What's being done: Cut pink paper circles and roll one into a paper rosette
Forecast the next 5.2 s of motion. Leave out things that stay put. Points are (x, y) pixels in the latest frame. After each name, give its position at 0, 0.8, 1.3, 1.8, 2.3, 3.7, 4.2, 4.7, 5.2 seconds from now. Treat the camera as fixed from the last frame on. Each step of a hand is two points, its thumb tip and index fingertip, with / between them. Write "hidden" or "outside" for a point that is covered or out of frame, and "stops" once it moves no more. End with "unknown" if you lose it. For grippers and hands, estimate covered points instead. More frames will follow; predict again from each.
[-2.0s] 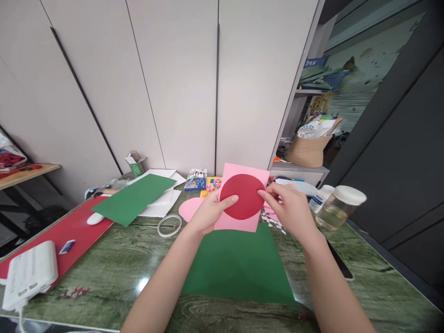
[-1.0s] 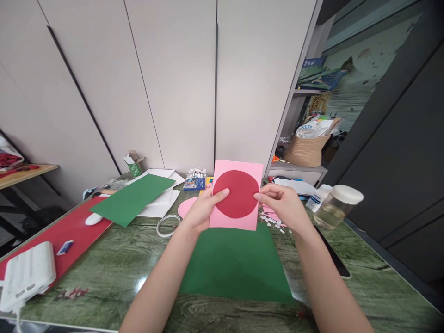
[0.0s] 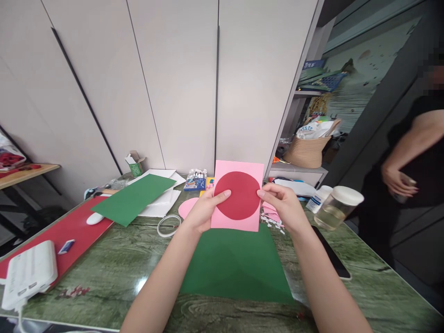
pink paper sheet with red circle template: (238, 195) (240, 195) (239, 197) (237, 195) (238, 195) (226, 187) (226, 188) (219, 186) (231, 221)
white-handled scissors: hidden hidden hidden hidden hidden hidden hidden (247, 224) (260, 211)
left hand: (231, 191)/(237, 185) (218, 207)/(233, 184) (235, 197)/(241, 193) (234, 195)/(239, 192) (233, 195)/(236, 184) (226, 194)/(222, 173) (226, 194)/(221, 172) (221, 192)/(215, 171) (231, 227)/(231, 209)

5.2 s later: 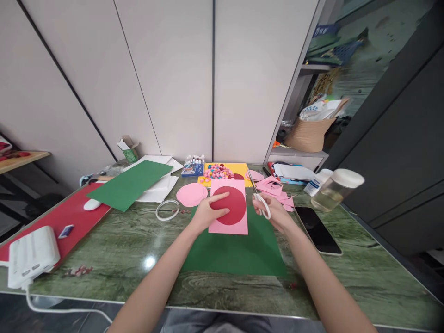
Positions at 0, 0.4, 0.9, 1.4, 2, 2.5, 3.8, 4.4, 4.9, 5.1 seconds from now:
pink paper sheet with red circle template: (228, 205) (234, 210) (234, 209) (220, 196) (214, 192) (214, 194) (216, 195) stops
white-handled scissors: (258, 195) (263, 199) (263, 200) (254, 205) (246, 212) stops
left hand: (229, 211)/(228, 193) (234, 215)/(234, 198) (234, 216)/(235, 202) (222, 203)/(217, 187) (217, 199)/(210, 183) (217, 199)/(210, 183) (218, 201)/(211, 184) stops
right hand: (254, 203)/(254, 203) (251, 210)/(253, 205) (251, 208)/(254, 205) (249, 208)/(251, 212) (241, 218)/(250, 223) stops

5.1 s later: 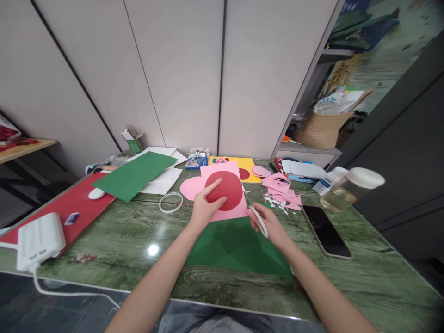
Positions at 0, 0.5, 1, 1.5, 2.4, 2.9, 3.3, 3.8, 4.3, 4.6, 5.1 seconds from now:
pink paper sheet with red circle template: (223, 191) (223, 190) (225, 192) (225, 192) (224, 194) (222, 193) (220, 194) (221, 196) (220, 197) stops
left hand: (225, 197)/(219, 179) (224, 198)/(219, 179) (226, 199)/(221, 180) (225, 199)/(221, 180) (223, 201)/(223, 181) (221, 201)/(222, 181) (217, 201)/(220, 182) (218, 204)/(223, 184) (216, 205)/(221, 184) stops

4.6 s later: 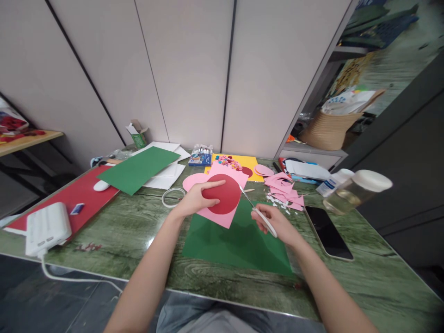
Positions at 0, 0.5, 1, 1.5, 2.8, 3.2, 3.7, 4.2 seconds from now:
pink paper sheet with red circle template: (222, 194) (223, 197) (222, 198) (222, 201) (223, 206) (222, 208) (224, 209) (224, 212)
white-handled scissors: (255, 208) (255, 208) (254, 210) (255, 212) (256, 213) (257, 215) (257, 214) (260, 217)
left hand: (218, 202)/(225, 182) (218, 203)/(226, 184) (216, 204)/(225, 186) (217, 208)/(227, 190) (216, 211)/(229, 194) (216, 212)/(229, 196) (217, 215)/(231, 199) (215, 217)/(231, 202)
right hand: (251, 214)/(259, 221) (251, 213)/(258, 222) (251, 215)/(260, 223) (250, 216)/(259, 224) (252, 219)/(260, 226) (253, 221)/(264, 226) (252, 220)/(260, 226) (255, 223)/(266, 227)

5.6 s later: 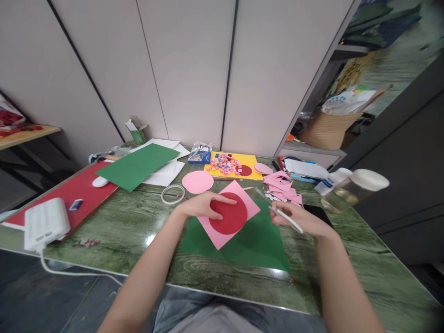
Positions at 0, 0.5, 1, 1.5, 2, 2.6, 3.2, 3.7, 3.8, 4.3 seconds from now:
pink paper sheet with red circle template: (228, 214) (236, 225) (244, 201) (244, 199) (226, 180) (229, 184) (230, 188) stops
white-handled scissors: (277, 211) (257, 202) (278, 190) (279, 190) (274, 204) (262, 204) stops
left hand: (220, 218)/(237, 204) (227, 229)/(246, 219) (225, 189)/(227, 181) (238, 200)/(235, 191) (220, 183)/(217, 176) (222, 186)/(220, 179) stops
right hand: (271, 219)/(273, 218) (249, 217)/(258, 210) (262, 200)/(274, 199) (262, 199)/(275, 199) (267, 208)/(265, 211) (258, 208)/(257, 217) stops

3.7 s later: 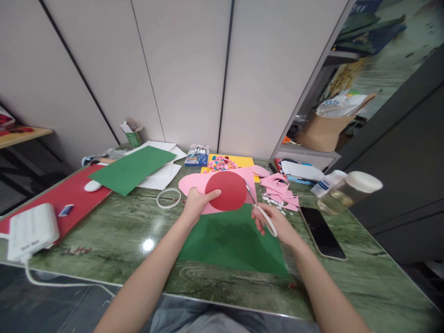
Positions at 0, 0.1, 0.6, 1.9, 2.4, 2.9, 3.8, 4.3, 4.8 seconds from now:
pink paper sheet with red circle template: (226, 191) (225, 192) (226, 192) (224, 190) (223, 192) (223, 192) (232, 214) (233, 230) (245, 203)
white-handled scissors: (257, 206) (257, 206) (258, 208) (256, 207) (256, 208) (256, 208) (289, 196) (258, 205) (280, 194)
left hand: (220, 193)/(217, 185) (220, 192)/(217, 184) (220, 192)/(218, 184) (218, 191)/(214, 182) (218, 191)/(214, 183) (217, 193)/(215, 185) (225, 210)/(225, 203) (229, 225)/(227, 222) (229, 202)/(230, 204)
right hand: (253, 211)/(254, 220) (253, 211)/(254, 220) (255, 212)/(254, 222) (251, 211)/(258, 222) (251, 212)/(259, 223) (251, 213)/(259, 223) (279, 205)/(280, 207) (250, 226)/(259, 218) (261, 206)/(273, 204)

